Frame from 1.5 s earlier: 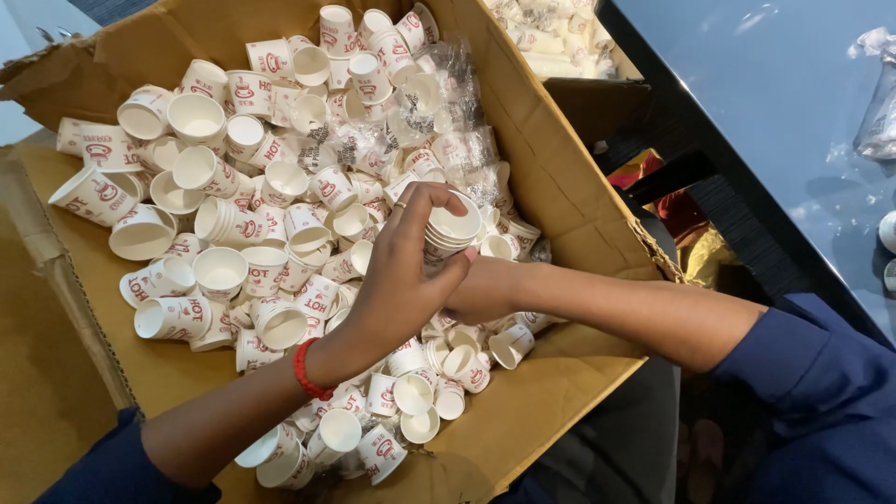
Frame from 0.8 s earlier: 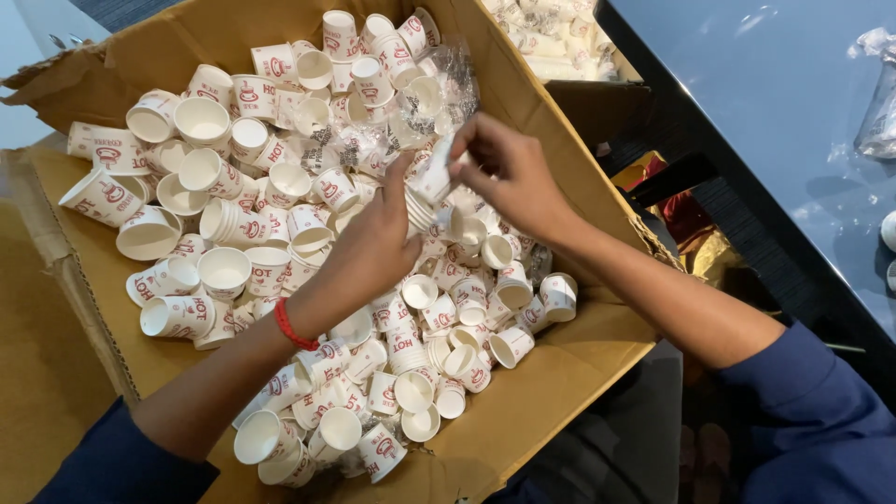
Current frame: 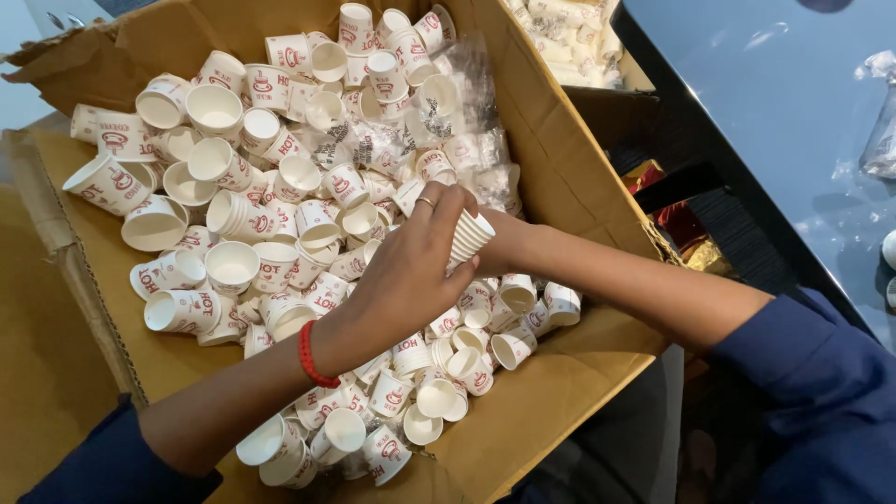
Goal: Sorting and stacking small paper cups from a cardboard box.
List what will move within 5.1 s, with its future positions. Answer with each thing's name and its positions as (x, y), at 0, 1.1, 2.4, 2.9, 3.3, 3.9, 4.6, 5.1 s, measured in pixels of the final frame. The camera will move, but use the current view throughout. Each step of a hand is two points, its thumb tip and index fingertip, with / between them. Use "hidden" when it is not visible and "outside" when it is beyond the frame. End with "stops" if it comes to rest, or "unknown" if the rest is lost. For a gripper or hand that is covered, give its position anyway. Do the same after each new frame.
tall stack of nested paper cups: (459, 241) (448, 235) (447, 241) (472, 272) (478, 275) (527, 311) (504, 298) (464, 253)
left hand: (470, 259)/(462, 201) (467, 251)/(449, 197) (459, 265)/(448, 181) (488, 301)/(479, 228) (493, 302)/(481, 185) (520, 339)/(537, 272) (504, 324)/(524, 258) (473, 276)/(469, 218)
right hand: (449, 261)/(435, 247) (450, 249)/(430, 203) (464, 229)/(466, 214) (508, 183)/(504, 234) (508, 185)/(513, 227) (470, 238)/(478, 249) (474, 272)/(464, 266) (546, 289)/(523, 219)

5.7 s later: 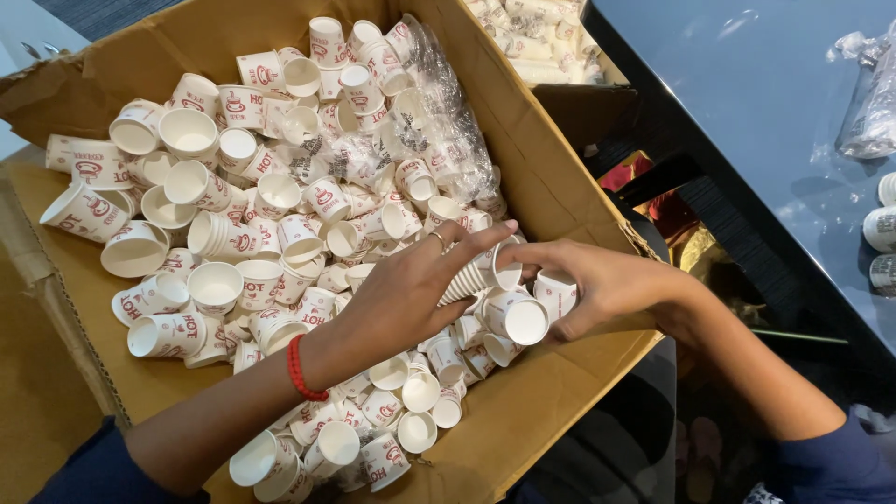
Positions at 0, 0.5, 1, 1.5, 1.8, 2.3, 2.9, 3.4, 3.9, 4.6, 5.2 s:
tall stack of nested paper cups: (463, 281) (446, 265) (458, 282) (454, 275) (456, 279) (467, 288) (470, 291) (472, 302) (490, 344) (496, 341) (484, 306)
handful of small paper cups: (524, 295) (519, 265) (500, 248) (511, 243) (516, 267) (548, 238) (514, 252) (497, 281) hidden hidden hidden
left hand: (474, 305)/(505, 223) (456, 289)/(449, 234) (474, 303)/(464, 211) (472, 299)/(455, 237) (474, 305)/(464, 224) (477, 313)/(478, 253) (487, 326)/(481, 241) (489, 337)/(488, 253) (493, 367)/(516, 311) (490, 373)/(529, 313) (495, 336)/(507, 266)
right hand: (553, 342)/(499, 271) (537, 308)/(492, 236) (517, 284)/(481, 215) (518, 283)/(502, 231) (520, 307)/(499, 257) (525, 245)/(524, 220) (502, 276)/(500, 225) (509, 311)/(465, 241) (479, 322)/(458, 312) (465, 317)/(453, 311) (473, 317)/(466, 311)

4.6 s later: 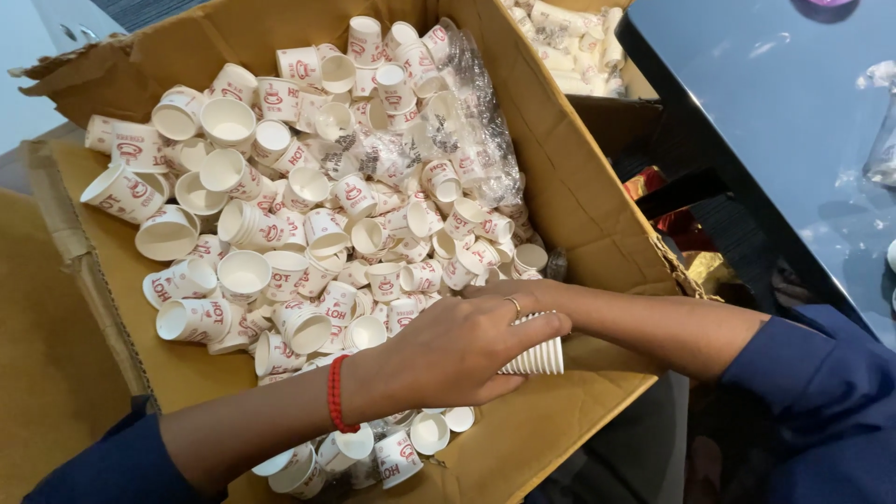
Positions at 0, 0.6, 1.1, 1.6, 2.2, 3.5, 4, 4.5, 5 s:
tall stack of nested paper cups: (526, 351) (518, 316) (481, 267) (496, 268) (492, 263) (532, 282) (529, 276) (513, 253) (510, 259)
few nested paper cups: hidden hidden (537, 224) (538, 249) (507, 216) hidden hidden hidden hidden
left hand: (518, 383)/(563, 326) (526, 346)/(544, 278) (491, 292)/(484, 225) (512, 299)/(518, 219) (511, 294)/(487, 193) (541, 320)/(545, 230) (537, 307)/(544, 213) (537, 291)/(531, 188) (541, 292)/(530, 202)
right hand: (485, 324)/(473, 316) (492, 324)/(485, 318) (534, 202)/(530, 197) (544, 199)/(509, 187) (525, 219)/(525, 200) (398, 426)/(365, 422) (405, 376)/(371, 361) (459, 275)/(444, 229) (456, 292)/(439, 253)

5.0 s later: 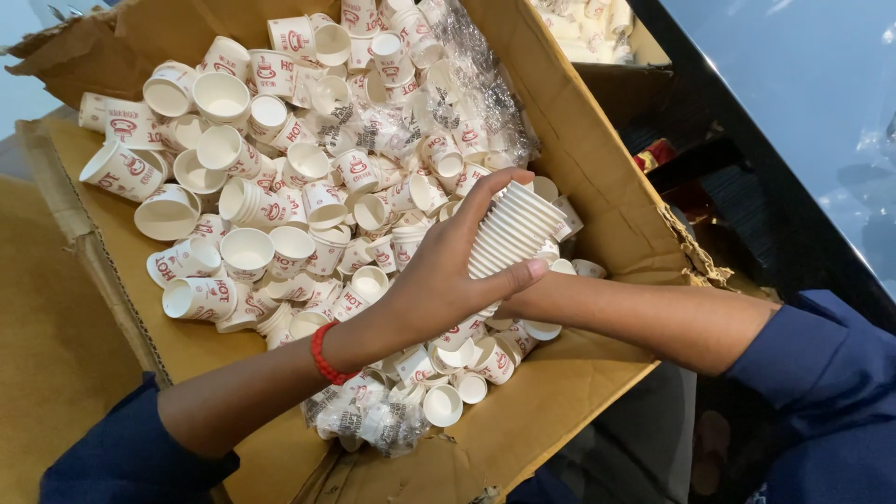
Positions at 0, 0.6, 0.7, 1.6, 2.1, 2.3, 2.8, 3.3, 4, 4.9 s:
tall stack of nested paper cups: (507, 235) (515, 243) (515, 243) (556, 337) (555, 343) (541, 285) (554, 270) (582, 324) (601, 306) (645, 300)
short stack of paper cups: hidden hidden hidden (486, 238) (550, 222) (618, 199) (610, 240) hidden hidden hidden
left hand: (540, 268)/(526, 174) (548, 282)/(538, 183) (547, 280)/(535, 184) (559, 372)/(601, 279) (553, 375)/(613, 305) (553, 318)/(584, 231) (576, 306)/(585, 207) (571, 304)/(575, 238) (416, 115)/(446, 93) (403, 323)/(406, 320)
right hand: (454, 273)/(435, 233) (452, 288)/(431, 259) (448, 288)/(428, 260) (494, 265)/(481, 240) (569, 230)/(576, 219) (630, 221)/(635, 205) (521, 363)/(607, 239) (526, 352)/(610, 275) (559, 341)/(640, 264) (628, 330)/(708, 258)

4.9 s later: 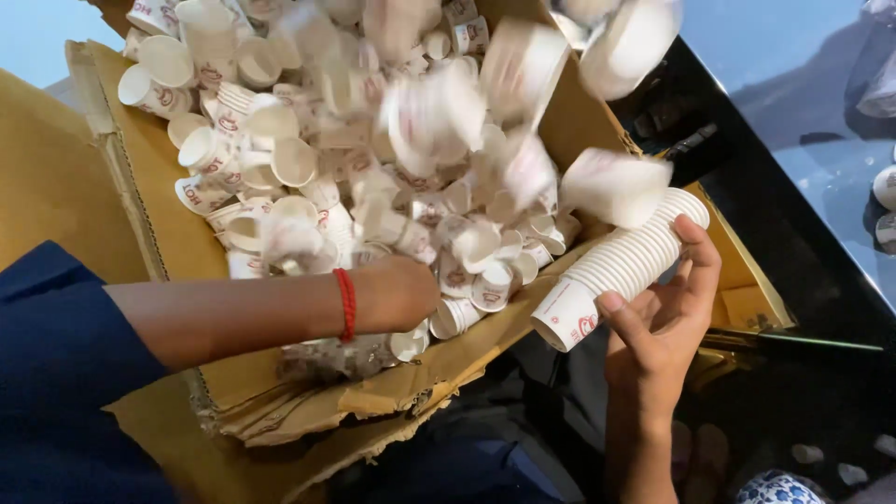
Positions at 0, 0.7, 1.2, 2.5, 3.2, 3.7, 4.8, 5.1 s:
tall stack of nested paper cups: (619, 269) (627, 277) (641, 282) (645, 284) (733, 217) (724, 222) (739, 247) (721, 245)
white paper cup: hidden hidden hidden hidden hidden hidden (557, 321) (460, 260)
left hand: (398, 308)/(401, 307) (341, 375)/(349, 374) (360, 375)/(358, 373) (510, 139)/(566, 99) (577, 314)/(617, 210) (489, 406)/(521, 382) (539, 391)/(533, 348) (479, 316)/(527, 251)
right hand: (602, 296)/(679, 229) (612, 309)/(691, 234) (621, 318)/(704, 242) (625, 316)/(713, 248) (764, 253)/(804, 181) (749, 251)/(791, 183) (765, 293)/(800, 226) (746, 277)/(799, 211)

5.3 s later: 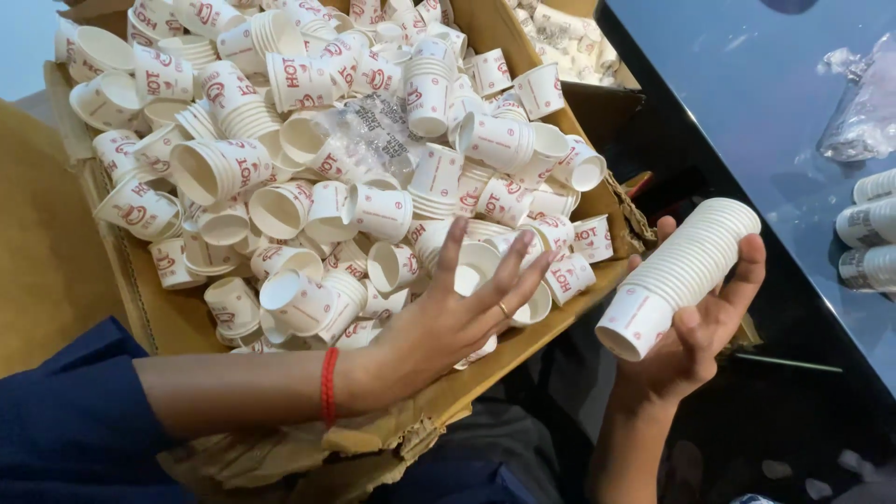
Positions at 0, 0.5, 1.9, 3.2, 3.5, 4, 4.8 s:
tall stack of nested paper cups: (678, 277) (666, 271) (521, 312) (488, 312) (501, 304) (528, 332) (576, 303)
small white paper cup with red print: hidden hidden hidden (584, 260) (684, 257) hidden hidden
clear printed plastic wrapper: (375, 133) (375, 133) (375, 133) (375, 133) (375, 133) (375, 133) (329, 26)
left hand: (475, 319)/(532, 270) (476, 310)/(512, 268) (523, 364)/(574, 262) (519, 292)/(536, 277) (523, 302)/(546, 254) (526, 373)/(516, 274) (313, 32)/(320, 18)
right hand: (686, 307)/(748, 242) (668, 306)/(735, 236) (685, 249)/(667, 242) (593, 279)/(571, 237) (706, 286)/(707, 247) (573, 360)/(559, 268) (587, 247)/(542, 198)

